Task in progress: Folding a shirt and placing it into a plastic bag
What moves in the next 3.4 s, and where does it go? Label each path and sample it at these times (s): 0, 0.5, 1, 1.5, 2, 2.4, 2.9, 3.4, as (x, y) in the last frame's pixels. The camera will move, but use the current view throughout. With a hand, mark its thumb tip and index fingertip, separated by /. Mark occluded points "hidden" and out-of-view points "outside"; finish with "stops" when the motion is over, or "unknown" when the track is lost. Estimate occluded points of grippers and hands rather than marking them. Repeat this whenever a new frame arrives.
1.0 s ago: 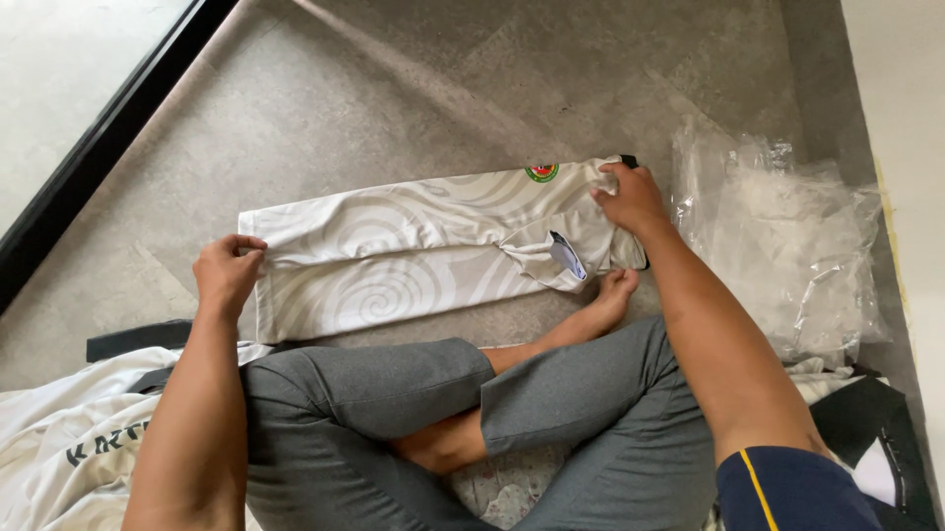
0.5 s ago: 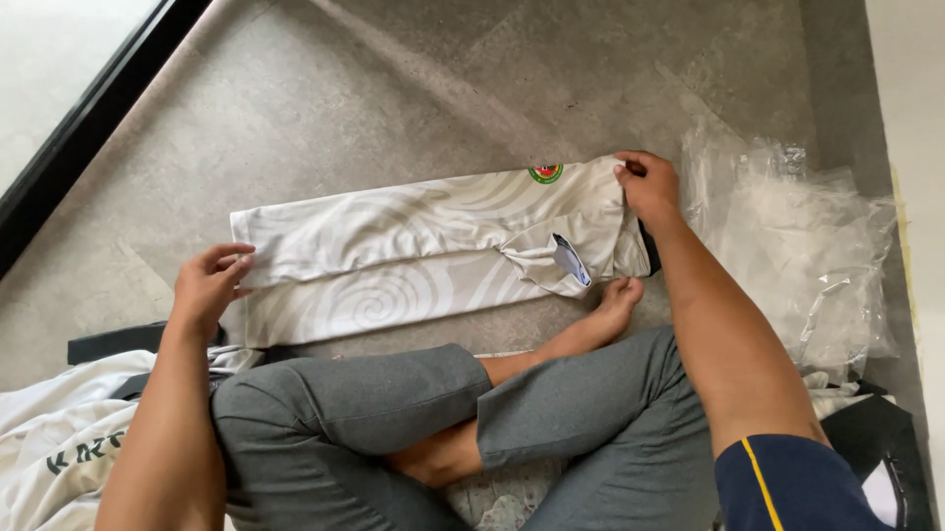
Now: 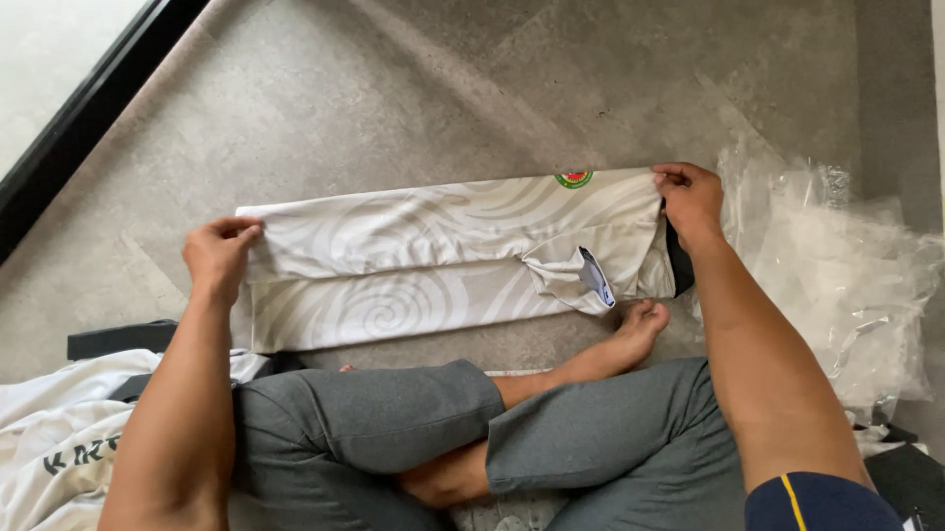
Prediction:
left hand: (259, 231)/(255, 221) (260, 233)/(255, 208) (283, 264)/(252, 209) (273, 263)/(252, 230) (259, 220)/(254, 215) (258, 219)/(238, 205) (313, 301)/(311, 280) (295, 302)/(297, 296)
right hand: (659, 178)/(658, 168) (651, 176)/(657, 155) (527, 272)/(531, 237) (541, 248)/(544, 240) (665, 171)/(663, 158) (664, 176)/(673, 165) (600, 257)/(612, 244) (615, 265)/(622, 258)

